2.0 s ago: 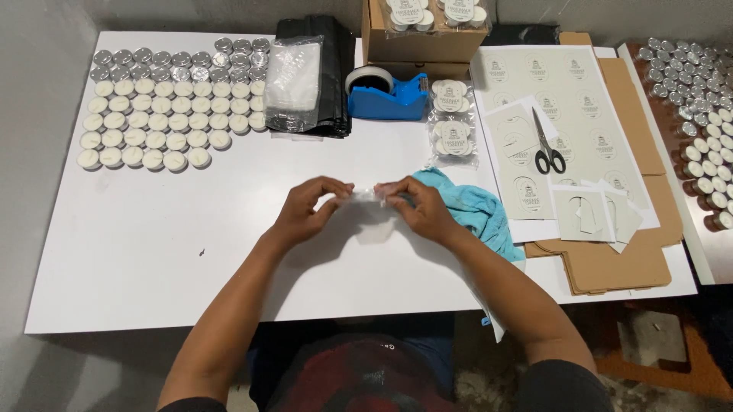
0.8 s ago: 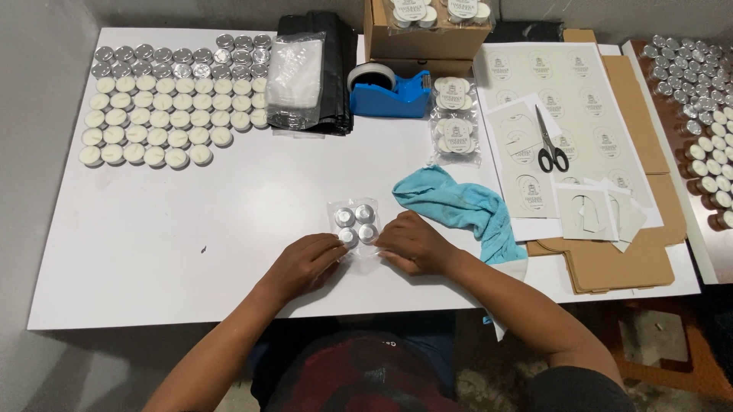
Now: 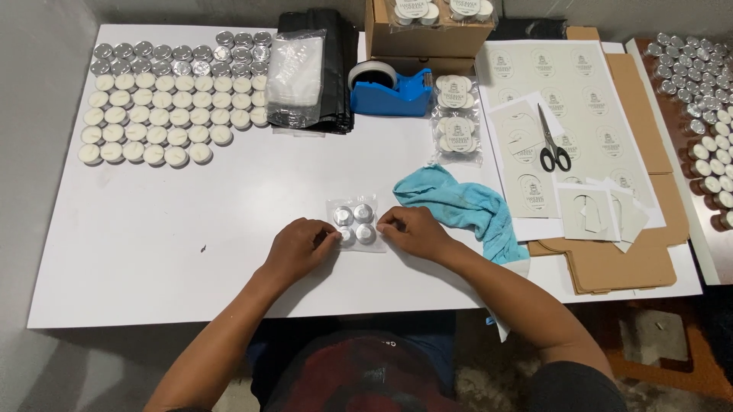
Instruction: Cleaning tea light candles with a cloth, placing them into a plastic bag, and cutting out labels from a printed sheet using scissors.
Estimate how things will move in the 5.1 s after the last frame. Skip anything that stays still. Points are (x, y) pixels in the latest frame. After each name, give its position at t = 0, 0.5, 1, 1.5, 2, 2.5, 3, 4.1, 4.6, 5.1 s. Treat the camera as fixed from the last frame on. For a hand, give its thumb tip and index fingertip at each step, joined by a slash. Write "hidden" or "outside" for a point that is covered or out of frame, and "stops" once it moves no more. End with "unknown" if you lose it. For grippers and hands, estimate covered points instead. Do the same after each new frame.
left hand: (336, 234)/(333, 235) (335, 230)/(330, 233) (348, 224)/(346, 211) (350, 223)/(348, 210) (349, 221)/(348, 211) stops
right hand: (381, 229)/(380, 228) (374, 230)/(374, 227) (372, 222)/(370, 219) (369, 215)/(370, 211) (389, 232)/(380, 211) (384, 229)/(375, 205) (384, 236)/(379, 214) (431, 122)/(428, 119) (415, 68)/(417, 80) (420, 69)/(427, 82)

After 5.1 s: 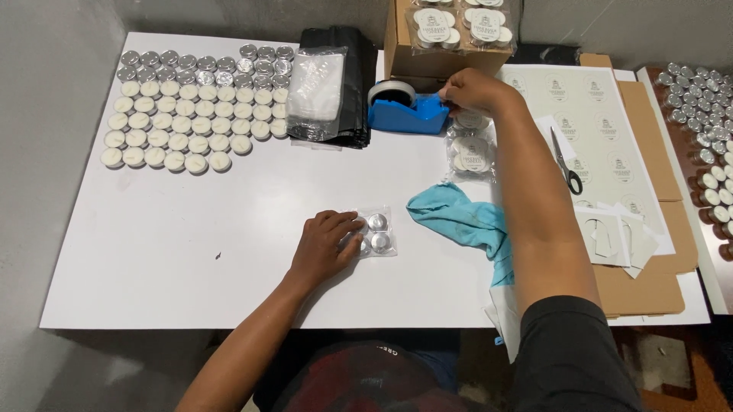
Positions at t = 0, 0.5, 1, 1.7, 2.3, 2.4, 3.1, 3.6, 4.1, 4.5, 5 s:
clear bag of four tea lights: (369, 232) (370, 232) (370, 234) (371, 236) (370, 238) (370, 238) (371, 235) (371, 235) (367, 237) (368, 232) (375, 215)
left hand: (358, 238)/(362, 225) (360, 238)/(363, 225) (360, 238)/(363, 225) (359, 236)/(357, 232) (355, 239)/(350, 240) (354, 241)/(349, 240) (361, 235)/(359, 224) (361, 236)/(360, 223) (364, 235)/(360, 222) (359, 244)/(364, 225) (362, 226)/(362, 213)
right hand: (439, 91)/(445, 103) (457, 97)/(455, 110) (463, 106)/(453, 111) (384, 228)/(353, 215) (373, 231)/(347, 219) (370, 232)/(348, 220) (376, 229)/(362, 199) (370, 209)/(369, 197) (375, 259)/(366, 227) (381, 247)/(370, 225) (391, 225)/(390, 211)

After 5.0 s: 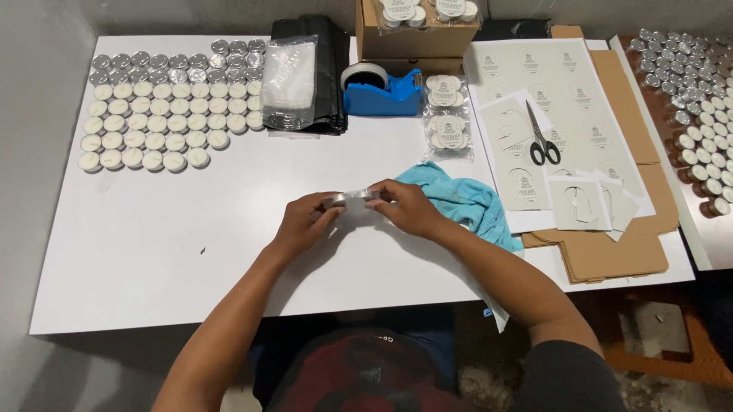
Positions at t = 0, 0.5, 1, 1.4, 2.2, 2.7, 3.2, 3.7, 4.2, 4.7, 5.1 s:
clear bag of four tea lights: (355, 198) (404, 177) (456, 130) stops
black-handled scissors: (539, 137) (539, 137) (539, 137) (539, 137) (539, 137) (539, 137) (539, 139) (534, 139) (466, 171) (454, 193) (454, 196)
left hand: (342, 208)/(341, 197) (396, 167)/(393, 168) (380, 197)/(379, 187) (357, 212)/(360, 200) (355, 214)/(359, 204) (357, 214)/(361, 205) (360, 213)/(363, 204) (359, 215)/(362, 206) (353, 210)/(357, 200) (269, 197)/(266, 189) (269, 195)/(269, 189)
right hand: (371, 206)/(369, 193) (420, 168)/(419, 164) (474, 125)/(473, 125) (468, 119)/(469, 119) (472, 122)/(482, 114) (522, 156)/(531, 141) (536, 152)/(556, 143) (528, 148)/(553, 138) (463, 190)/(481, 173) (452, 211)/(463, 191) (525, 122)/(562, 121)

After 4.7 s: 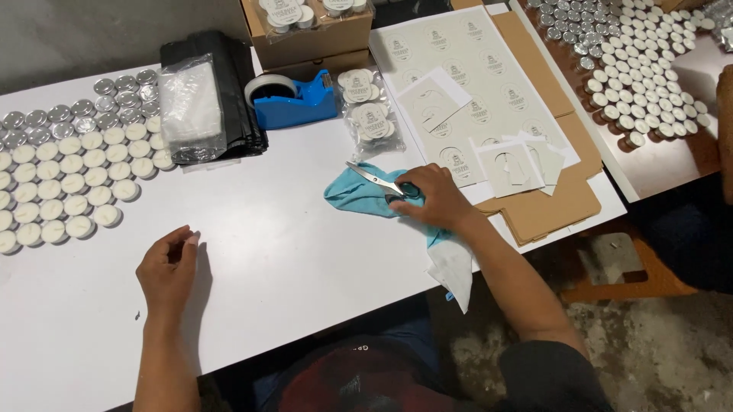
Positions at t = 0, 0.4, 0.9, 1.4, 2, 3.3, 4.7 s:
label offcut with white border: (435, 101) (435, 101) (434, 102) (504, 159) (497, 166) (537, 187) (510, 167)
bunch of label offcuts: (519, 165) (519, 165) (519, 165) (519, 165) (519, 165) (538, 210) (508, 194)
right hand: (389, 207)/(397, 183) (440, 101)/(474, 92) (455, 98)/(475, 87) (531, 158)/(545, 142) (498, 171)/(529, 131) (545, 187)/(583, 195) (514, 169)/(554, 149)

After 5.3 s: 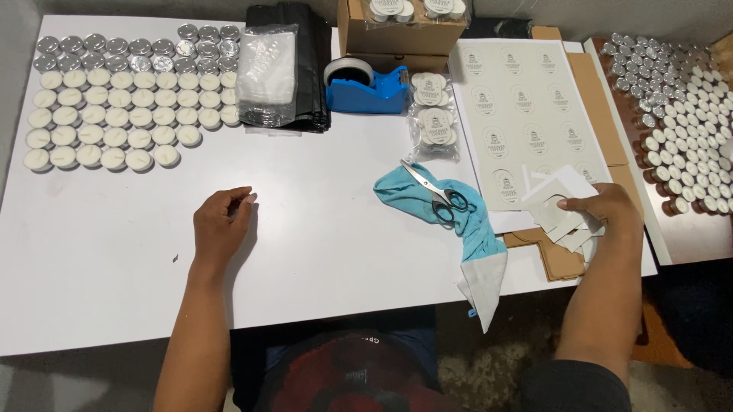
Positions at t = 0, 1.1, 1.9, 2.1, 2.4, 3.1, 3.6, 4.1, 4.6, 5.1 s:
label offcut with white border: (559, 200) (564, 177) (583, 184) (603, 182) (625, 200) (622, 267) (636, 263) (581, 224) (589, 233) (589, 233)
bunch of label offcuts: (574, 222) (567, 203) (585, 208) (597, 205) (612, 226) (618, 284) (625, 279) (582, 244) (604, 273) (604, 273)
right hand: (559, 204)/(597, 189) (579, 177)/(580, 153) (599, 183)/(615, 178) (613, 186)/(620, 180) (630, 200)/(638, 199) (625, 269)/(632, 278) (654, 269)/(654, 251) (592, 226)/(626, 219) (498, 230)/(501, 213) (535, 200)/(531, 198)

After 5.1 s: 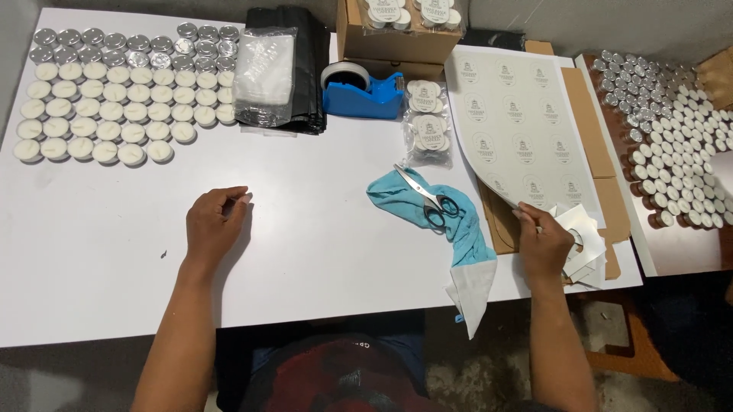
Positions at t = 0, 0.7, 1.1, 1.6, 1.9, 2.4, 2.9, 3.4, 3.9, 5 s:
printed label sheet: (521, 130) (550, 129) (605, 120) (630, 127) (654, 147) (376, 162) (280, 201) (292, 209) (271, 173) (272, 127)
left hand: (243, 199)/(244, 194) (243, 201)/(244, 194) (243, 199)/(245, 195) (246, 201)/(246, 195) (270, 201)/(272, 192) (209, 123)/(281, 128) (146, 158)/(184, 137) (165, 206)/(179, 174) (137, 177)/(151, 150) (249, 221)/(237, 196)
right hand: (523, 210)/(520, 208) (593, 190)/(597, 200) (672, 176)/(670, 183) (731, 184)/outside outside (519, 297)/(535, 332) (416, 306)/(417, 332) (374, 331)/(370, 323) (391, 149)/(387, 144) (408, 154)/(401, 143)

